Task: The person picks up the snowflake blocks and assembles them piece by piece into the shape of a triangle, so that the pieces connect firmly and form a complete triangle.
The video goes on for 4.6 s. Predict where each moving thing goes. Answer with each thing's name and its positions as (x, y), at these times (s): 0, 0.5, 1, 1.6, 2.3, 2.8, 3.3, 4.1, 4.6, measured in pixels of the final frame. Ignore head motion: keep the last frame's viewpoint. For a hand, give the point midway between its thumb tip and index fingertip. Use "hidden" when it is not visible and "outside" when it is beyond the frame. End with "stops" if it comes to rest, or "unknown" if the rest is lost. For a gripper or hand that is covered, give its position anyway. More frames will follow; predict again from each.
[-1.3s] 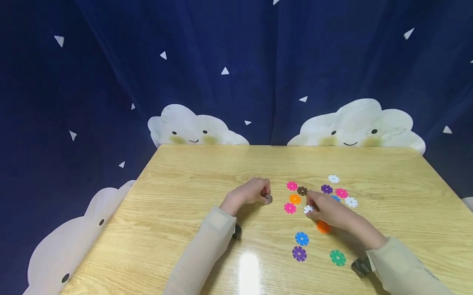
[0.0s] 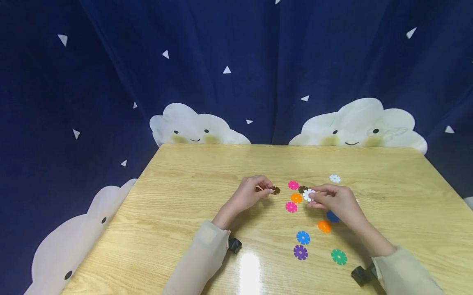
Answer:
brown snowflake block: (275, 190) (280, 191) (285, 192) (286, 193) (285, 191) (285, 191) (282, 192) (275, 192) (273, 192)
white snowflake block: (308, 195) (301, 193) (297, 192) (295, 193) (294, 192) (294, 192) (293, 193) (286, 193) (285, 194)
left hand: (275, 190) (279, 192) (284, 193) stops
right hand: (312, 192) (304, 190) (300, 188) (299, 189) (297, 190) (301, 193) (299, 194) (297, 208) (302, 236)

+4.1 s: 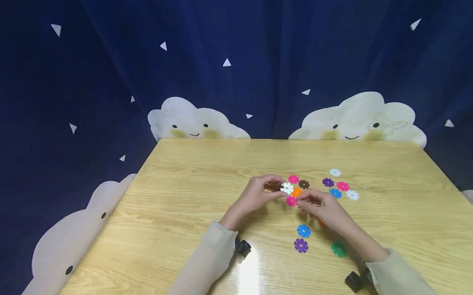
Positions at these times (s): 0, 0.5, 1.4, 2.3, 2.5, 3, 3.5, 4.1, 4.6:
blue snowflake block: (304, 231) (303, 231) (309, 204) (301, 197) (300, 196) (299, 194) (299, 192) (294, 193) (291, 192)
right hand: (298, 203) (302, 230) (314, 206) (308, 199) (307, 198) (305, 195) (307, 195) (302, 196) (303, 204)

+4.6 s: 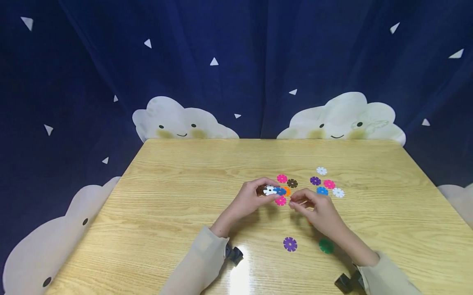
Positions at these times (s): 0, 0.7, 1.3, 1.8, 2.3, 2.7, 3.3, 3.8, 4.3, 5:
purple snowflake block: (290, 244) (290, 244) (293, 212) (294, 199) (291, 199) (291, 201) (290, 203) (287, 200) (284, 195) (283, 194)
left hand: (281, 191) (279, 191) (279, 191) (281, 194) (281, 194) (282, 198) (283, 200) (285, 199) (280, 193) (279, 193)
right hand: (292, 203) (291, 243) (294, 211) (298, 195) (295, 194) (293, 196) (293, 197) (292, 196) (309, 206) (312, 218)

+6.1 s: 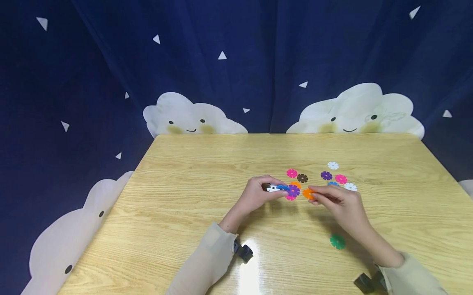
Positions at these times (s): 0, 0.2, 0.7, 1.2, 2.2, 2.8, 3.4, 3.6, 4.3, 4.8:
brown snowflake block: (265, 187) (266, 187) (265, 187) (266, 188) (266, 187) (266, 185) (271, 162) (273, 157) (271, 152) (269, 152)
white snowflake block: (273, 188) (273, 189) (273, 189) (273, 188) (274, 189) (275, 187) (279, 169) (278, 166) (276, 161) (273, 161)
blue snowflake block: (282, 188) (283, 188) (283, 188) (283, 188) (284, 189) (285, 188) (287, 176) (285, 174) (280, 169) (278, 169)
purple snowflake block: (293, 191) (294, 192) (293, 192) (294, 192) (294, 193) (294, 192) (293, 184) (290, 183) (283, 180) (282, 178)
orange snowflake block: (308, 194) (306, 193) (304, 193) (304, 193) (302, 194) (303, 194) (300, 190) (295, 189) (287, 185) (286, 184)
right hand: (313, 195) (311, 195) (310, 194) (309, 195) (306, 194) (310, 196) (307, 192) (303, 193) (327, 191) (334, 202)

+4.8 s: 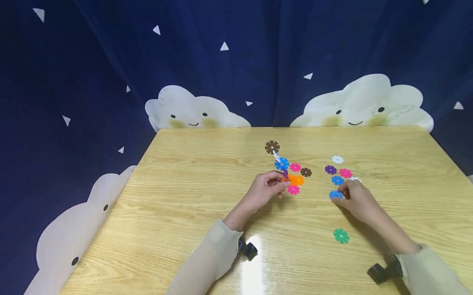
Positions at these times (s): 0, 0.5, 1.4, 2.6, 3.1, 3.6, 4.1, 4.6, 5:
brown snowflake block: (272, 147) (271, 149) (280, 156) (281, 162) (283, 157) (278, 158) (274, 155) (276, 151) (274, 151)
white snowflake block: (276, 156) (276, 158) (284, 165) (285, 170) (286, 166) (282, 167) (278, 164) stops
blue snowflake block: (282, 164) (281, 165) (287, 172) (288, 176) (288, 172) (285, 174) (281, 172) stops
purple snowflake block: (285, 174) (285, 175) (289, 180) (289, 183) (290, 180) (287, 181) (283, 181) stops
orange snowflake block: (290, 179) (289, 180) (293, 183) (294, 183) (292, 183) (289, 184) (284, 184) stops
blue snowflake block: (336, 195) (322, 186) (304, 185) (300, 185) (301, 184) (299, 185) (295, 184) stops
right hand: (338, 197) (325, 182) (308, 181) (302, 183) (306, 181) (303, 187) (322, 179) (337, 182) (335, 181)

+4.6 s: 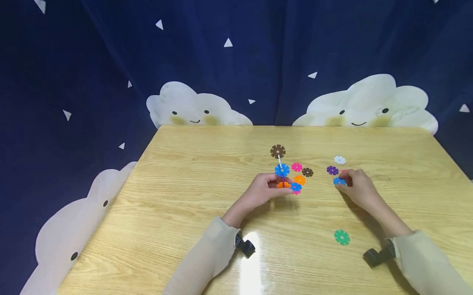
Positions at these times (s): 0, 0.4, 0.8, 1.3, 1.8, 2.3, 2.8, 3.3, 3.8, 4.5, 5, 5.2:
blue snowflake block: (296, 187) (295, 186) (295, 186) (296, 187) (297, 188) (296, 185) (290, 184) (288, 182) (287, 181) (287, 183) stops
blue snowflake block: (339, 182) (337, 184) (322, 182) (308, 187) (306, 188) (307, 185) (300, 186) (299, 184) (297, 183) (298, 184) stops
white snowflake block: (358, 182) (358, 182) (358, 182) (358, 182) (358, 182) (358, 182) (358, 182) (358, 182) (357, 182) (332, 185) (314, 190) (311, 190)
right hand: (340, 182) (337, 182) (323, 180) (311, 187) (308, 187) (311, 184) (307, 189) (341, 176) (360, 183) (334, 182) (316, 186) (313, 187)

